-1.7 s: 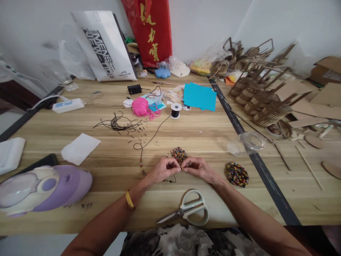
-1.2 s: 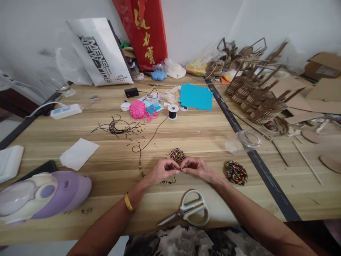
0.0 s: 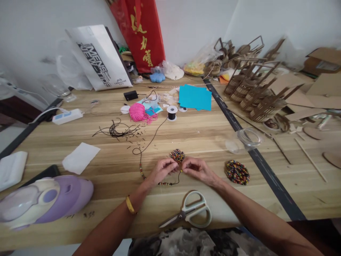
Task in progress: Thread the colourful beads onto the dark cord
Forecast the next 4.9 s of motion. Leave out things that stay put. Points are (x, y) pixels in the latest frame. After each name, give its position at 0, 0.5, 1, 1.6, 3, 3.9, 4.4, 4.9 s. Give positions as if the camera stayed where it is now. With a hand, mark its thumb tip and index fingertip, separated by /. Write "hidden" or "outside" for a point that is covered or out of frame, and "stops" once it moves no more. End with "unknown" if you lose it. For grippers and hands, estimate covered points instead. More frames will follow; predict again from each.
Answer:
left hand: (179, 165)/(178, 170) (180, 166)/(180, 170) (181, 171)/(177, 172) (179, 170)/(178, 171) (179, 172)/(179, 173) stops
right hand: (184, 171)/(183, 172) (185, 170)/(184, 172) (185, 166)/(184, 167) (186, 162)/(184, 164) (183, 172)/(183, 171) stops

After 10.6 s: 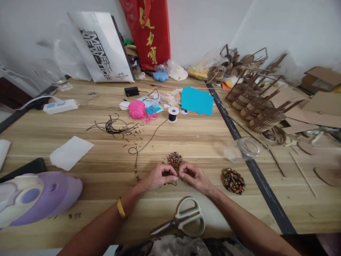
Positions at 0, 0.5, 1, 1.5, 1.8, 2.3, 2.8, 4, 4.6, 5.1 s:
left hand: (179, 180)/(176, 180) (179, 178)/(175, 180) (179, 180)/(174, 180) (180, 179)/(175, 178) (179, 179)/(174, 178) (178, 178)/(174, 178) (177, 176)/(174, 176) (175, 169)/(171, 172) stops
right hand: (180, 175)/(181, 177) (181, 173)/(182, 178) (179, 176)/(179, 183) (178, 176)/(177, 180) (178, 176)/(177, 181) (180, 175)/(178, 180) (184, 165)/(184, 170) (183, 166)/(179, 166) (182, 167)/(179, 168) (183, 168)/(180, 170)

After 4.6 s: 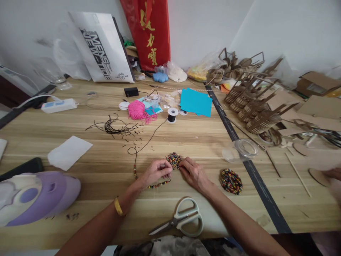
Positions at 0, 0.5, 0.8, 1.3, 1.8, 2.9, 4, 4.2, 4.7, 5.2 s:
right hand: (181, 167)/(178, 168) (182, 168)/(179, 170) (183, 169)/(181, 171) (180, 172)/(178, 172) (178, 175)/(178, 176) stops

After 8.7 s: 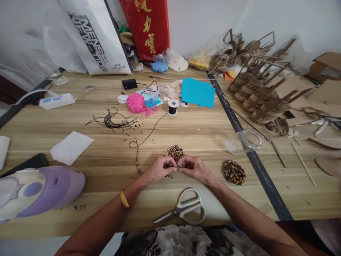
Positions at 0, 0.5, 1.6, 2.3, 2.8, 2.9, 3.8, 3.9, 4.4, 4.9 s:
right hand: (178, 170)/(179, 168) (181, 167)/(181, 169) (180, 168)/(180, 169) (180, 168)/(179, 170) (179, 167)/(179, 171) (179, 167)/(179, 170) (183, 161)/(179, 162) (183, 161)/(178, 162) (183, 161)/(179, 162) (181, 165)/(180, 165)

